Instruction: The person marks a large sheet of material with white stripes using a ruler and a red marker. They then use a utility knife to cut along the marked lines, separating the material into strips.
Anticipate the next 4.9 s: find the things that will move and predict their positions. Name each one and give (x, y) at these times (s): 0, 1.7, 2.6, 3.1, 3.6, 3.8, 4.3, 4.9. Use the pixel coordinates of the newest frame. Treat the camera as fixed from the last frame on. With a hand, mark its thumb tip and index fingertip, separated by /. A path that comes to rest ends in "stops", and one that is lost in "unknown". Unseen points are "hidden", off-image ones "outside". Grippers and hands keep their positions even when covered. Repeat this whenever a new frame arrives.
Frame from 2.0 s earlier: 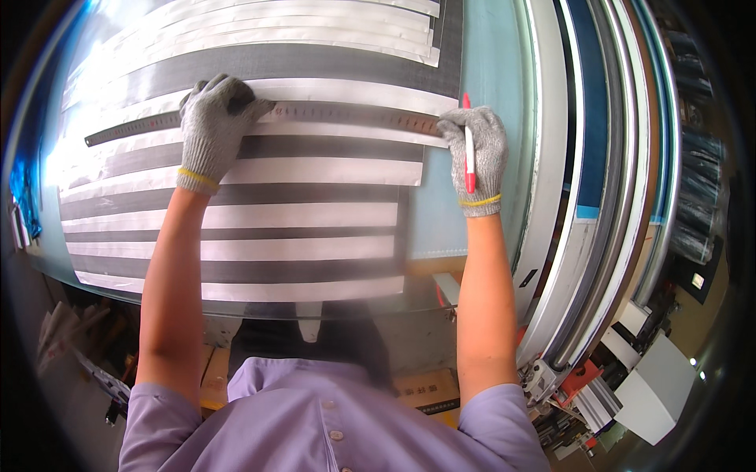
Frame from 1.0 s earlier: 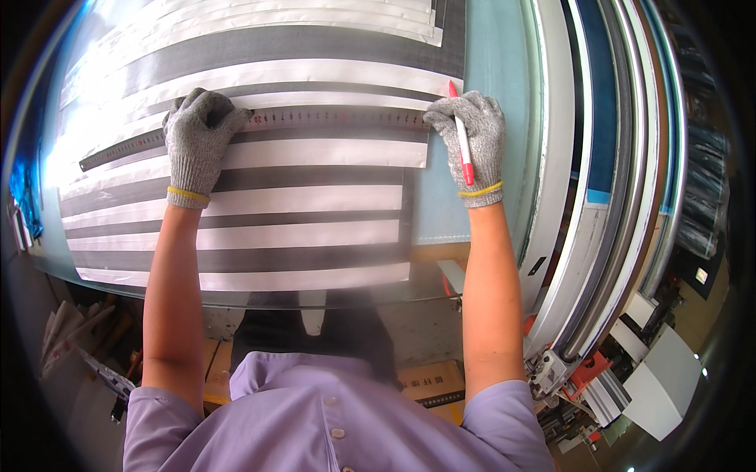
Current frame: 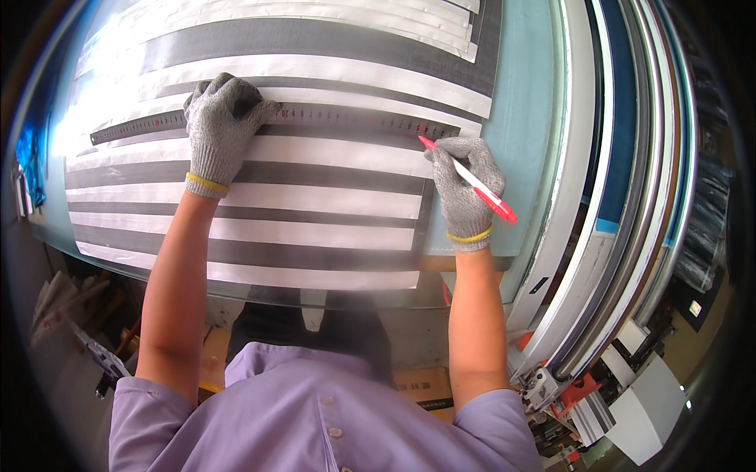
steel ruler: (281, 113) (255, 155) stops
red and white marker: (469, 178) (458, 189) (457, 189) (457, 189) (469, 197) (445, 229) (436, 214) (436, 210)
left hand: (268, 103)/(251, 101) (245, 142)/(231, 141) stops
right hand: (436, 150)/(441, 149) (422, 166)/(433, 159) (426, 164)/(430, 159) (426, 164)/(431, 159) (427, 168)/(441, 155) (420, 194)/(427, 180) (407, 184)/(407, 184) (400, 185)/(406, 184)

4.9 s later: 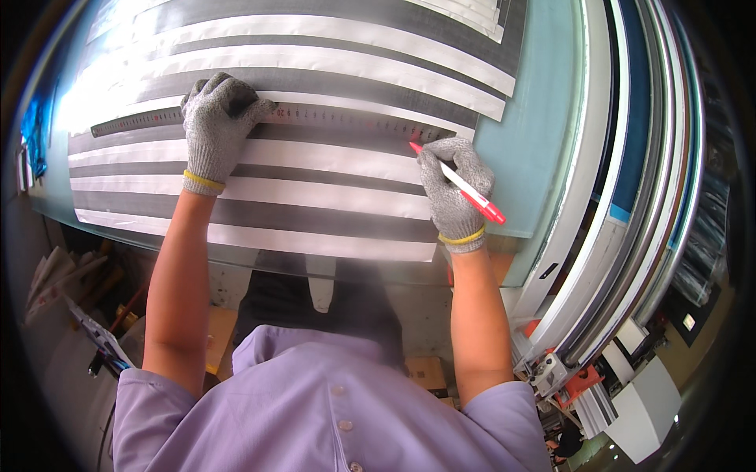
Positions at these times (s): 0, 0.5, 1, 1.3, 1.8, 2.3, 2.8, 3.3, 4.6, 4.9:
steel ruler: (279, 113) (278, 110) (269, 153) (270, 150) (272, 150) (272, 147) (273, 148) (273, 148) (278, 193) (279, 193)
red and white marker: (458, 182) (475, 165) (469, 194) (469, 192) (469, 192) (461, 238) (453, 214) (453, 215) (471, 231) (471, 231)
left hand: (265, 102)/(248, 100) (271, 98)/(254, 96) (260, 137)/(245, 135) (263, 136)/(245, 134) (263, 136)/(244, 134) (265, 138)/(247, 136) (266, 137)/(247, 135) (264, 137)/(247, 137) (277, 182)/(257, 178) (281, 185)/(259, 180)
right hand: (423, 155)/(429, 154) (449, 140)/(458, 133) (441, 167)/(448, 165) (441, 165)/(449, 163) (441, 166)/(449, 164) (438, 192)/(448, 176) (421, 190)/(426, 190) (422, 189)/(425, 193) (447, 207)/(453, 205) (448, 208)/(454, 205)

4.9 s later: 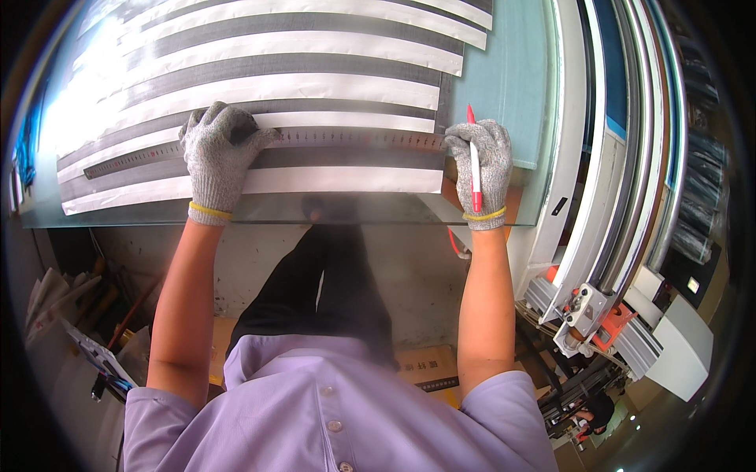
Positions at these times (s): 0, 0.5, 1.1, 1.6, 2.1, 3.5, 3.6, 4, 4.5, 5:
steel ruler: (272, 137) (271, 137) (273, 137) (275, 139) (275, 139) (273, 137) (269, 138) (236, 138) (125, 195) (47, 178)
red and white marker: (475, 160) (474, 161) (488, 167) (461, 187) (460, 186) (480, 182) (489, 187) (430, 154) (244, 123) (119, 107)
left hand: (273, 133)/(250, 130) (274, 134)/(250, 131) (272, 132)/(249, 129) (271, 133)/(249, 129) (270, 132)/(249, 130) (272, 131)/(249, 129) (272, 132)/(251, 130) (273, 128)/(260, 128) (117, 226)/(106, 215) (64, 227)/(64, 231)
right hand: (448, 140)/(453, 135) (447, 140)/(453, 135) (460, 141)/(470, 128) (425, 163)/(432, 162) (431, 162)/(433, 163) (461, 154)/(460, 149) (483, 151)/(481, 139) (434, 145)/(436, 114) (226, 113)/(213, 110) (117, 112)/(108, 95)

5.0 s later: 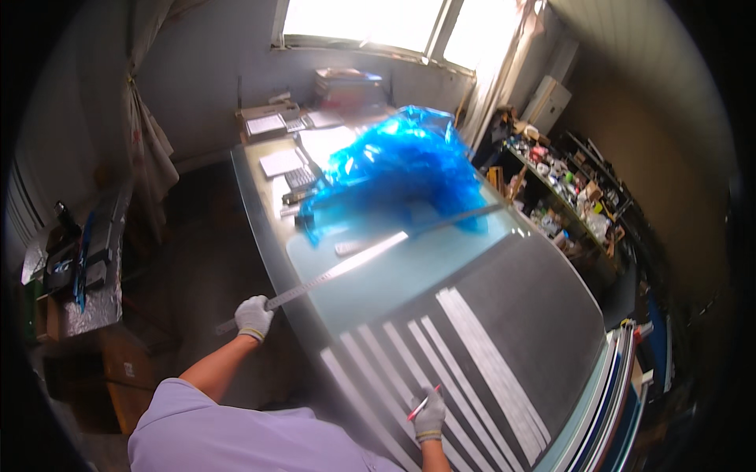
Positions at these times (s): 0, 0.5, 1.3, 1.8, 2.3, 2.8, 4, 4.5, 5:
steel ruler: (317, 281) (356, 251) stops
red and white marker: (424, 404) (378, 358) hidden hidden hidden hidden hidden hidden hidden
stack of gray mesh sheets with white edges: (534, 324) (534, 324) (534, 324) (534, 324) (534, 324) (534, 324) (520, 325) (502, 350) (508, 370)
left hand: (273, 309)/(267, 307) (359, 328)/(364, 323) (324, 307)/(329, 308) (324, 305)/(328, 304) (331, 246)/(333, 236) (401, 320)/(408, 311) (457, 307)/(448, 312) (417, 340)/(418, 345) (391, 286)/(391, 304)
right hand: (417, 398)/(426, 389) (362, 359)/(374, 350) (292, 278)/(290, 272) (285, 270)/(285, 265) (362, 393)/(367, 389) (430, 413)/(446, 410) (428, 412)/(444, 411) (418, 411)/(432, 413) (420, 401)/(436, 401)

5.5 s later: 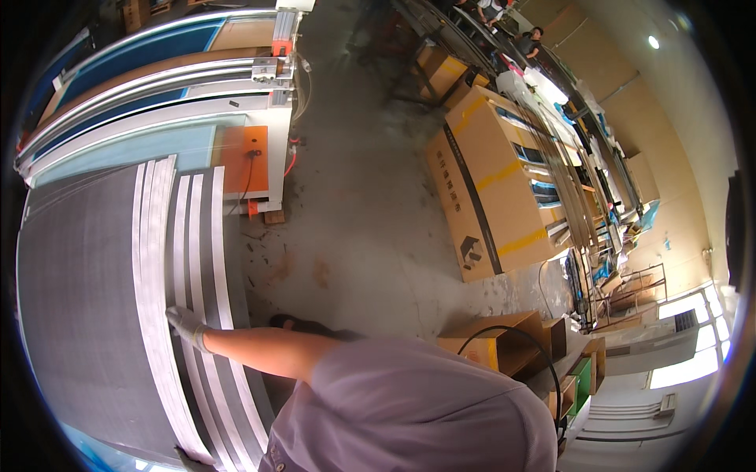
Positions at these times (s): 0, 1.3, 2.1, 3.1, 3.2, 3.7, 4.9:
stack of gray mesh sheets with white edges: (89, 301) (112, 330) (117, 327) (118, 318) (119, 317) (117, 316) (125, 314)
left hand: (173, 446)/(177, 437) (245, 457)/(250, 455) (259, 471)/(260, 468) (257, 466)/(262, 468) (255, 464)/(261, 467) (254, 465)/(260, 466) (253, 467)/(254, 462)
right hand: (165, 314)/(165, 315) (190, 244)/(202, 233) (192, 179)/(194, 175) (189, 161)/(189, 164) (199, 158)/(195, 158) (168, 166)/(176, 164) (189, 170)/(192, 167)

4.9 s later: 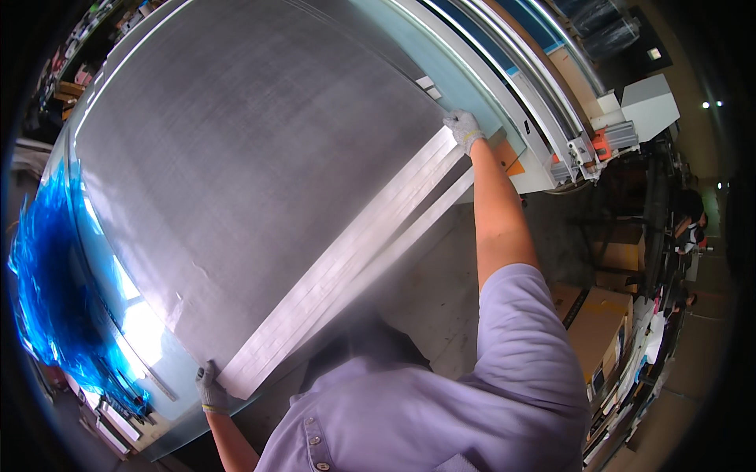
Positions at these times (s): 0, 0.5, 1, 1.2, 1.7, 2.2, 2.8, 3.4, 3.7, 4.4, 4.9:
stack of gray mesh sheets with white edges: (254, 147) (248, 163) (229, 171) (217, 167) (174, 152) outside (478, 3) (474, 2) outside outside outside
left hand: (208, 361)/(211, 356) (200, 365)/(203, 352) (223, 359)/(222, 347) (235, 350)/(236, 341) (200, 295)/(213, 279) (256, 216)/(272, 193) (410, 36)/(401, 30) (416, 66)/(403, 58) (408, 22)/(397, 21) (373, 74)/(363, 72) (220, 389)/(218, 389)
right hand: (441, 121)/(445, 122) (456, 158)/(466, 161) (373, 198)/(374, 199) (372, 188)/(377, 187) (362, 94)/(390, 82) outside (555, 67)/(551, 68) (559, 69)/(555, 73) (555, 59)/(556, 66) (513, 34)/(519, 31) (419, 146)/(422, 121)

